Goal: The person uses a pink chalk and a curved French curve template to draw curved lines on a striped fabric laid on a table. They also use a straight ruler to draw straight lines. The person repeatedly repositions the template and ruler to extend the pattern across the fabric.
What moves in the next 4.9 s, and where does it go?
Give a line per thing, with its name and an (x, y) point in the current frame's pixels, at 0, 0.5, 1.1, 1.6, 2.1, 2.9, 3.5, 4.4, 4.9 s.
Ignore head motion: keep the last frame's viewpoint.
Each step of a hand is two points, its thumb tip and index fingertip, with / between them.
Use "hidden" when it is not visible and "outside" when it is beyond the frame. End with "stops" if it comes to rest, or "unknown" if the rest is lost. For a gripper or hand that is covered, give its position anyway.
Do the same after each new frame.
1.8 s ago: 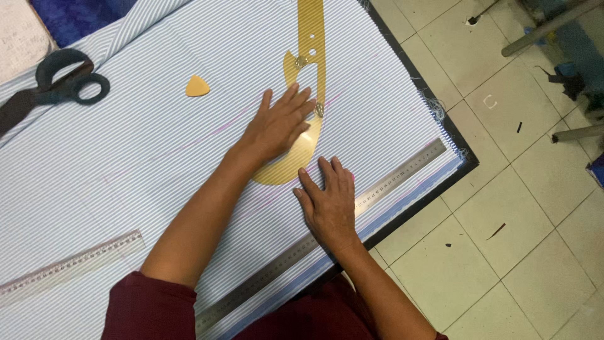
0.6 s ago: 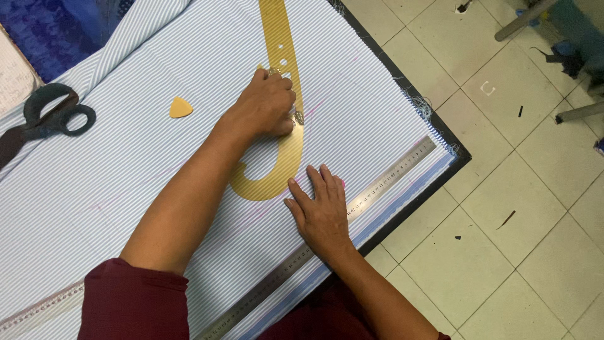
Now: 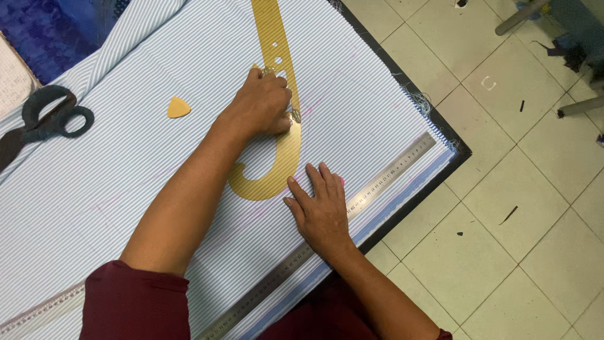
yellow French curve template: (289, 85) (289, 85) (290, 84) (290, 83) (290, 83) (289, 82) (289, 83) (283, 107) (283, 108)
left hand: (286, 119)/(282, 106) (285, 118)/(281, 107) (284, 114)/(278, 107) (285, 114)/(278, 106) (286, 113)/(280, 106) (285, 114)/(277, 105) (284, 111)/(280, 104) (296, 166)/(301, 138) (296, 166)/(301, 138)

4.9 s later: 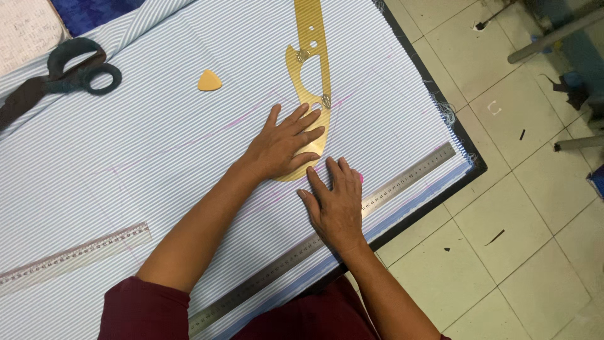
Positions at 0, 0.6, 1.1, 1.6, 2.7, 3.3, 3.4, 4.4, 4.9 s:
pink tailor's chalk: (360, 178) (360, 178) (360, 178) (360, 178) (347, 179) (345, 170) (351, 147) (342, 100) (336, 139)
right hand: (300, 192)/(308, 170) (300, 192)/(308, 169) (301, 192)/(308, 170) (301, 193)/(309, 174) (332, 192)/(357, 173) (344, 174)/(353, 170) (350, 150)/(353, 150) (342, 99)/(349, 91) (337, 139)/(344, 131)

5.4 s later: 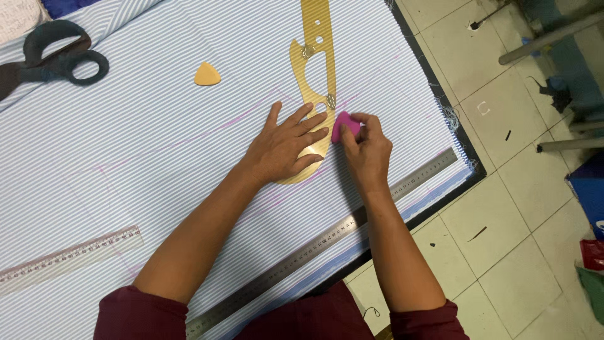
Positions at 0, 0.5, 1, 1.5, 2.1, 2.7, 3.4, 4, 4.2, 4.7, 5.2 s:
pink tailor's chalk: (344, 127) (339, 157) (333, 164) (331, 166) (327, 173) (347, 92) (350, 144) (366, 113) (356, 133) (357, 177) (364, 181)
left hand: (322, 159)/(329, 132) (321, 158)/(329, 131) (323, 160)/(330, 132) (323, 159)/(330, 132) (322, 159)/(330, 131) (321, 158)/(329, 131) (317, 153)/(328, 133) (311, 154)/(313, 153) (295, 156)/(298, 153) (291, 194)/(297, 168) (278, 175)/(287, 164)
right hand: (345, 127)/(353, 117) (340, 157)/(351, 152) (332, 163)/(345, 158) (330, 164)/(343, 159) (325, 174)/(338, 169) (346, 93)/(356, 83) (359, 143)/(355, 144) (373, 110)/(371, 114) (359, 133)/(363, 131) (352, 174)/(352, 158) (362, 159)/(364, 153)

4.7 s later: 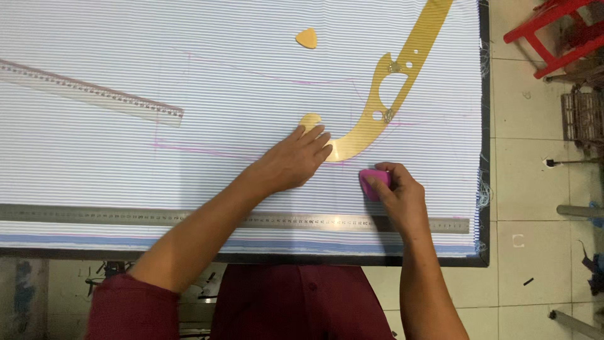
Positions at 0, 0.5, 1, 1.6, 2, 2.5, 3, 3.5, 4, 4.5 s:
yellow French curve template: (377, 107) (377, 97) (285, 73) (292, 88) (264, 72) stops
pink tailor's chalk: (374, 182) (377, 187) (377, 186) (376, 182) (379, 186) (368, 187) (261, 186) (249, 169) (301, 185) (417, 160)
clear plastic ruler: (91, 94) (91, 94) (91, 94) (91, 94) (91, 94) (97, 98) (104, 110) (12, 95) (127, 157) (237, 214)
left hand: (311, 167)/(329, 148) (314, 135)/(326, 130) (196, 76)/(210, 75) (215, 102)/(222, 102) (162, 101)/(174, 70) (93, 120)/(110, 100) (113, 129)/(128, 114) (188, 188)/(198, 177) (164, 202)/(162, 184) (293, 209)/(289, 212)
right hand: (371, 178)/(379, 167) (387, 169)/(392, 167) (362, 186)/(386, 173) (360, 187)/(384, 173) (363, 189)/(390, 181) (363, 188)/(366, 194) (254, 191)/(259, 190) (247, 167)/(256, 168) (299, 181)/(299, 187) (419, 159)/(421, 164)

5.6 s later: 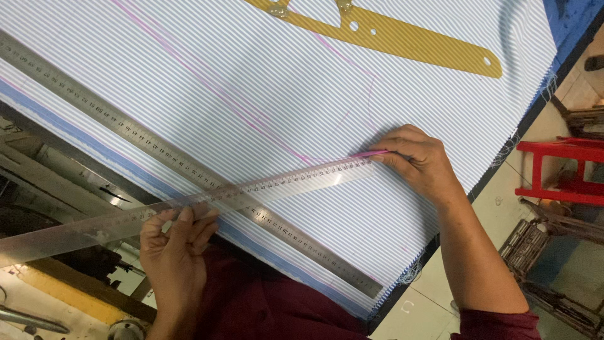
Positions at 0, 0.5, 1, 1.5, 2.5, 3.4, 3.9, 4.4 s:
pink tailor's chalk: (372, 154) (365, 155) (356, 157) (343, 158) (332, 160) (322, 159) (315, 156) (315, 156)
clear plastic ruler: (184, 210) (173, 203) (166, 191) (159, 182) (141, 163) (133, 128) (133, 105) (138, 76)
left hand: (186, 214)/(174, 213) (178, 204)/(161, 206) (176, 193)/(158, 197) (174, 184)/(169, 183) (169, 167)/(163, 166) (162, 141)/(154, 137) (164, 125)/(158, 124) (172, 101)/(161, 98)
right hand: (376, 158)/(369, 145) (371, 158)/(364, 149) (361, 161)/(356, 151) (344, 159)/(343, 155) (333, 161)/(333, 155) (323, 161)/(323, 156) (317, 159)/(318, 155) (313, 159)/(313, 155)

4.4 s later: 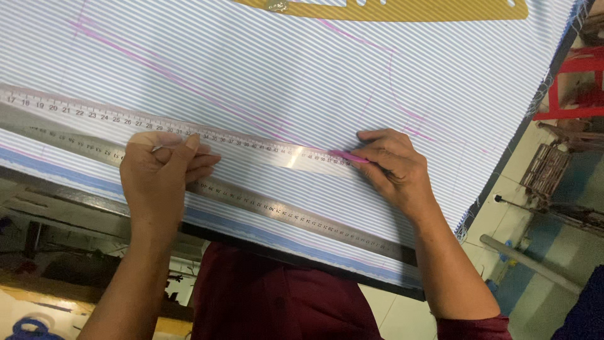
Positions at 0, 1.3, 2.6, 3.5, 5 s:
pink tailor's chalk: (351, 157) (339, 152) (296, 127) (174, 98) (439, 140)
clear plastic ruler: (170, 133) (153, 59) (112, 45) (14, 121) (143, 172)
left hand: (196, 137)/(182, 135) (190, 79)/(179, 82) (139, 61)/(127, 66) outside (191, 183)/(186, 178)
right hand: (349, 160)/(349, 156) (338, 156)/(338, 151) (295, 131)/(296, 127) (178, 111)/(167, 91) (435, 144)/(439, 143)

